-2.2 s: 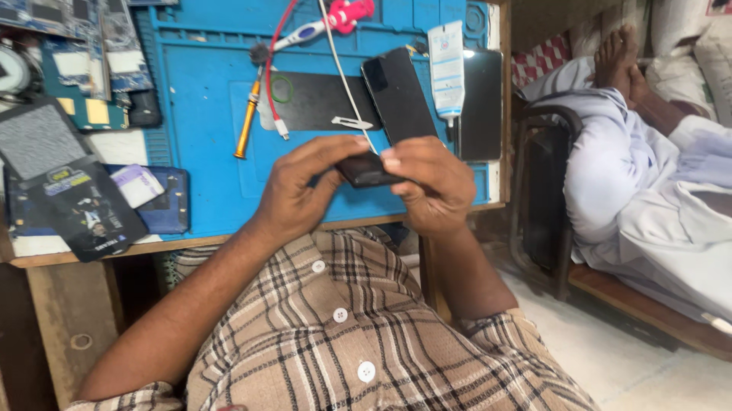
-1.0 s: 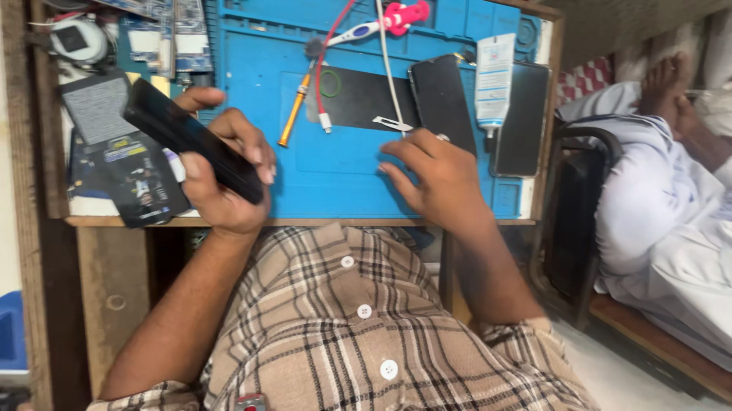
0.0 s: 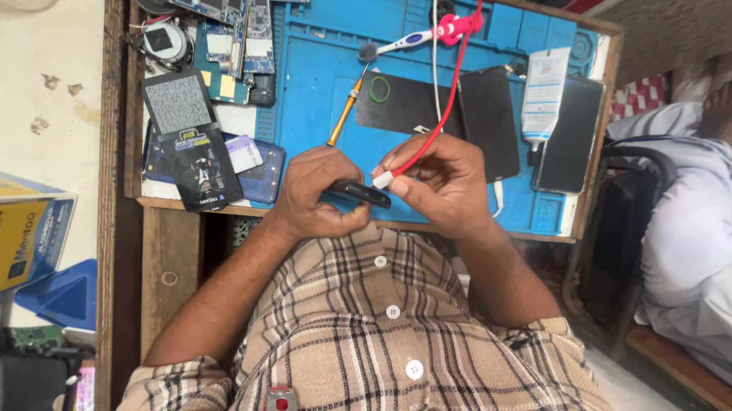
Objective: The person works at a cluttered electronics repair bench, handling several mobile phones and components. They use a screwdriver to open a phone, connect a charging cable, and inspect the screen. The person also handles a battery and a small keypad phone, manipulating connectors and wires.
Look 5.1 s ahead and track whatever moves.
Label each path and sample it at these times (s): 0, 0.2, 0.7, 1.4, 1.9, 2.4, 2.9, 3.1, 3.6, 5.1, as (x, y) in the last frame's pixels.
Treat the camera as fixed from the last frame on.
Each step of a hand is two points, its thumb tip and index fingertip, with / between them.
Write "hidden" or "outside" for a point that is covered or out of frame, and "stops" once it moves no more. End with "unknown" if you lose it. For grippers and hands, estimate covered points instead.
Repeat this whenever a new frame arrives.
black keypad phone: (360, 193) (354, 206) (344, 206) (349, 175) (391, 158) (389, 148) (336, 134) (344, 137) stops
red charging cable: (454, 86) (449, 94) (445, 105) (445, 84) (477, 60) (425, 16) outside stops
gold precision screwdriver: (345, 112) (345, 112) (345, 112) (345, 112) (345, 112) (319, 80) (303, 84) (296, 86) (279, 91) (279, 91)
green rubber band: (379, 89) (379, 89) (379, 89) (379, 89) (379, 89) (379, 89) (379, 89) (379, 89) (381, 96) (397, 110)
left hand: (364, 199)/(353, 184) (372, 206)/(353, 190) (373, 205)/(351, 188) (366, 186)/(356, 163) (366, 167)/(371, 115) (320, 106)/(320, 74) (349, 110)/(334, 76) (352, 118)/(338, 84) (367, 94)/(357, 78) (389, 113)/(393, 96)
right hand: (396, 182)/(397, 164) (386, 194)/(389, 177) (374, 210)/(374, 193) (377, 172)/(380, 159) (416, 155)/(417, 146) (407, 131)/(412, 127) (359, 122)/(351, 101) (367, 120)/(365, 96) (374, 118)/(377, 103) (397, 113)/(402, 109)

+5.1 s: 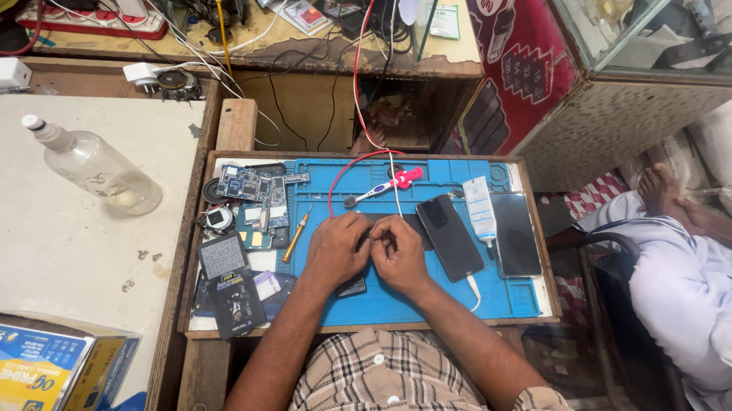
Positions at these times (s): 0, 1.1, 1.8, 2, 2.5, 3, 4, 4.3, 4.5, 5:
right hand: (376, 238)/(377, 235) (379, 230)/(381, 225) stops

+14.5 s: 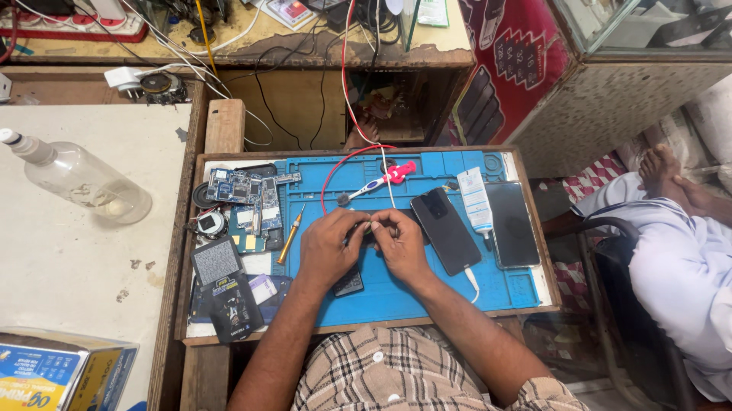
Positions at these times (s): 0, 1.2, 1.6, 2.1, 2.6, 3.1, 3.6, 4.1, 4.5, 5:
black keypad phone: (344, 264) (344, 264) (344, 264) (344, 264) (344, 264) (344, 264) (345, 257) (367, 233) stops
red charging cable: (343, 160) (343, 160) (343, 160) (343, 160) (343, 160) (343, 160) (343, 160) (338, 147) (350, 146) (350, 146)
left hand: (367, 226)/(366, 218) (366, 226)/(366, 218) (367, 227)/(366, 219) (368, 226)/(367, 219) (369, 229)/(365, 222) (329, 220)/(320, 206) (334, 233)/(327, 217) (359, 228)/(340, 202) (353, 220)/(347, 209) (353, 220)/(346, 210)
right hand: (374, 224)/(371, 222) (372, 225)/(369, 223) (372, 226)/(370, 224) (375, 224)/(372, 225) (377, 224)/(374, 226) (371, 240)/(376, 236) (336, 300)/(351, 237) (366, 262)/(379, 209) (374, 241)/(363, 224) (375, 243)/(360, 224)

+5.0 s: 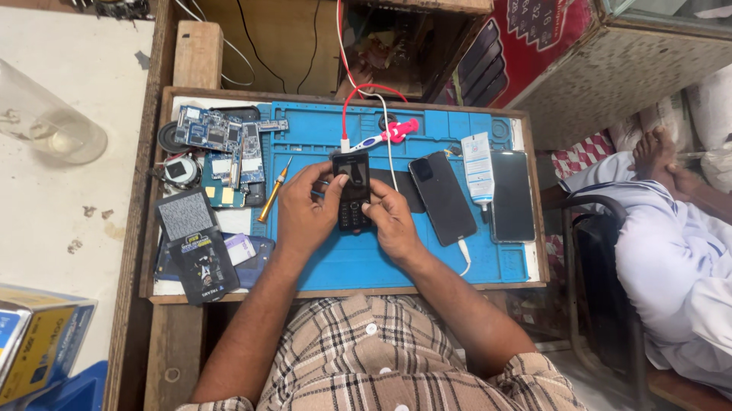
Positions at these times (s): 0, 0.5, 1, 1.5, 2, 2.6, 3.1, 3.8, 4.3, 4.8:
black keypad phone: (352, 193) (352, 191) (350, 192) (351, 194) (352, 192) (354, 194) (353, 196) (343, 212) (355, 205) (358, 204)
red charging cable: (356, 90) (358, 87) (351, 90) (354, 91) (355, 92) (357, 95) (357, 97) (319, 108) (323, 112) (336, 109)
left hand: (343, 178)/(335, 166) (344, 177)/(335, 164) (343, 178)/(333, 164) (344, 179)/(335, 164) (345, 179)/(335, 166) (346, 180)/(336, 167) (347, 181)/(337, 168) (314, 166)/(319, 165) (326, 169)/(330, 175) (329, 168)/(332, 172)
right hand: (365, 204)/(348, 182) (364, 202)/(348, 181) (363, 201)/(347, 183) (363, 203)/(348, 183) (364, 203)/(349, 184) (367, 206)/(352, 183) (366, 207)/(352, 186) (345, 226)/(345, 204) (340, 222)/(358, 208) (342, 222)/(358, 204)

